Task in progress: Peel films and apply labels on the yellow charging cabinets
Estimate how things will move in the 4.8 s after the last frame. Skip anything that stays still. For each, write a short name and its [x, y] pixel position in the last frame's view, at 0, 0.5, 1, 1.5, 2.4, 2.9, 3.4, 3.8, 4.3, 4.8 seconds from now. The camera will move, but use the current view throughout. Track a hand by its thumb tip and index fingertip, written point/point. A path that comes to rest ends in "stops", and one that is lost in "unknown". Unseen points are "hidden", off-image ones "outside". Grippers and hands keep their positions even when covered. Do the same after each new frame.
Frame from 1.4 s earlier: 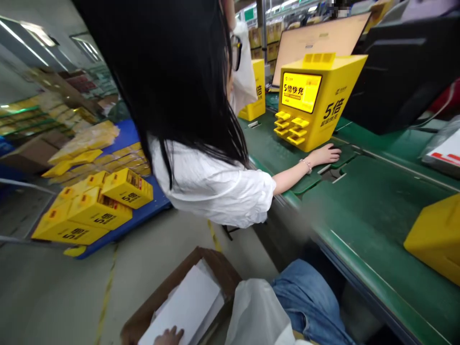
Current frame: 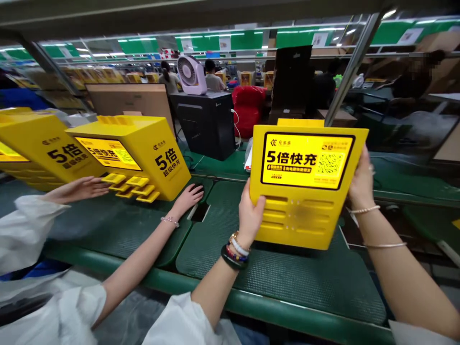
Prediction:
yellow charging cabinet: [302, 184] [291, 179] [277, 176] [274, 178] [280, 178] [282, 178] [283, 179] [287, 180] [290, 177] [293, 173]
red label strip: hidden [300, 192] [272, 180] [270, 180] [270, 179] [270, 179] [270, 177] [274, 177] [294, 180] [293, 176]
left hand: [262, 197]/[251, 180] [261, 187]/[252, 171] [262, 185]/[252, 170] [262, 185]/[251, 169] [262, 185]/[251, 169] [262, 184]/[251, 170] [262, 184]/[255, 172] [263, 185]/[265, 174] [261, 183]/[265, 172] [261, 180]/[265, 172]

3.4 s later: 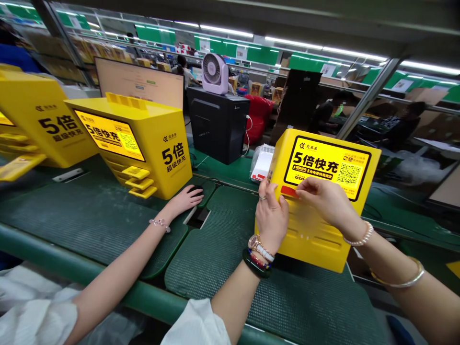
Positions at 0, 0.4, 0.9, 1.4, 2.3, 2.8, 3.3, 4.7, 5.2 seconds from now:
yellow charging cabinet: [320, 198] [318, 199] [314, 196] [309, 192] [310, 192] [307, 191] [309, 205] hidden [428, 230]
red label strip: [293, 193] [297, 193] [317, 199] [314, 195] [315, 193] [316, 189] outside stops
green conveyor pallet: [277, 280] [277, 280] [277, 280] [277, 280] [277, 280] [277, 280] [277, 280] [362, 305] [381, 300]
left hand: [280, 198]/[276, 184] [281, 198]/[286, 188] [280, 196]/[285, 185] [282, 194]/[285, 185] [284, 193]/[287, 183] [283, 188]/[286, 180] [301, 206]/[271, 184] [302, 263]/[289, 245] [276, 190]/[277, 178]
right hand: [299, 192]/[299, 196] [299, 192]/[300, 192] [355, 209]/[353, 201] [350, 203]/[349, 192] [350, 199]/[356, 187] [312, 216]/[320, 193] [347, 213]/[355, 200] unknown

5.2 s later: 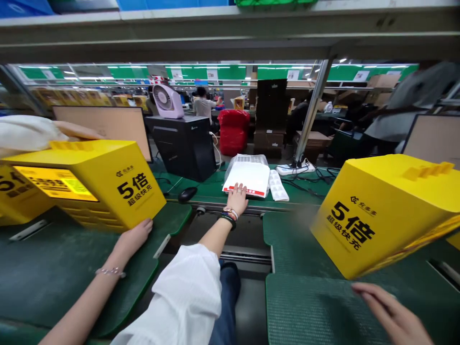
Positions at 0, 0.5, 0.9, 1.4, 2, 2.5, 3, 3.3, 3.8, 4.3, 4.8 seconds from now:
strip of white labels: hidden hidden hidden hidden [273, 302] outside outside outside outside outside outside
left hand: [247, 202]/[247, 188] [217, 255]/[218, 228] [137, 225]/[145, 210] [139, 221]/[153, 213] [257, 322]/[259, 332] outside outside outside outside outside outside
right hand: [350, 294]/[339, 283] [277, 199]/[275, 196] [274, 201]/[278, 199] [275, 193]/[280, 194] outside outside outside outside outside outside outside

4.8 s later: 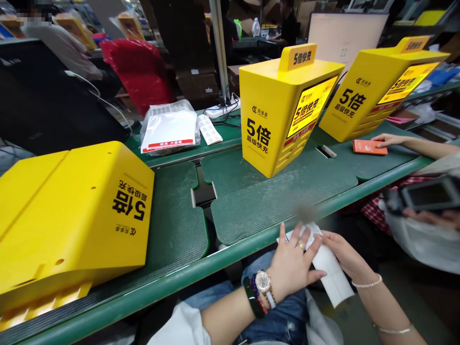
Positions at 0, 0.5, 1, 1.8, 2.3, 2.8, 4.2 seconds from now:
strip of white labels: [329, 268] [337, 267] [341, 263] [344, 242] [370, 250] [357, 233] [357, 282]
left hand: [332, 278]/[322, 237] [328, 246]/[314, 218] [341, 244]/[332, 247] [357, 258]/[347, 222] [367, 238]/[351, 232] [367, 250]/[354, 245] [340, 245]/[338, 266]
right hand: [315, 235]/[310, 239] [350, 246]/[349, 247] [345, 236]/[336, 232] [338, 229]/[333, 232] [381, 230]/[373, 223] [354, 215]/[352, 219] [354, 234]/[345, 234]

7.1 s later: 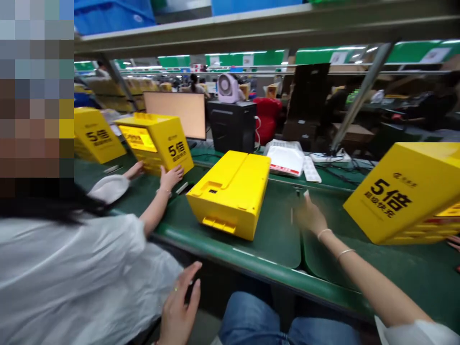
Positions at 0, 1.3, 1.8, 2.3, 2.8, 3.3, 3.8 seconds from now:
yellow charging cabinet: [231, 192] [246, 196] [328, 217] [303, 193] [306, 185] stops
small white label: hidden hidden hidden [372, 173] [329, 222] [325, 222] [325, 221]
green conveyor pallet: [234, 230] hidden [317, 238] stops
left hand: [196, 284]/[197, 267] [227, 190]/[226, 193] [299, 214]/[295, 202] [281, 216]/[264, 197] [284, 211]/[269, 192] stops

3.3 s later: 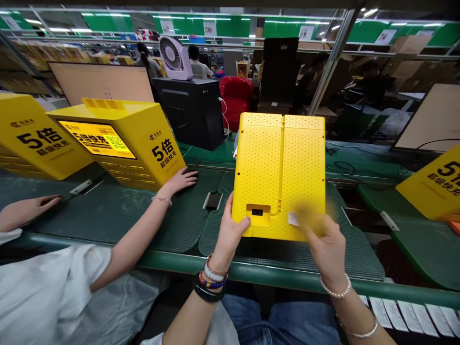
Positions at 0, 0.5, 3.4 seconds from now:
right hand: [300, 221]/[303, 222] [300, 221]/[304, 223] [298, 247]/[306, 251]

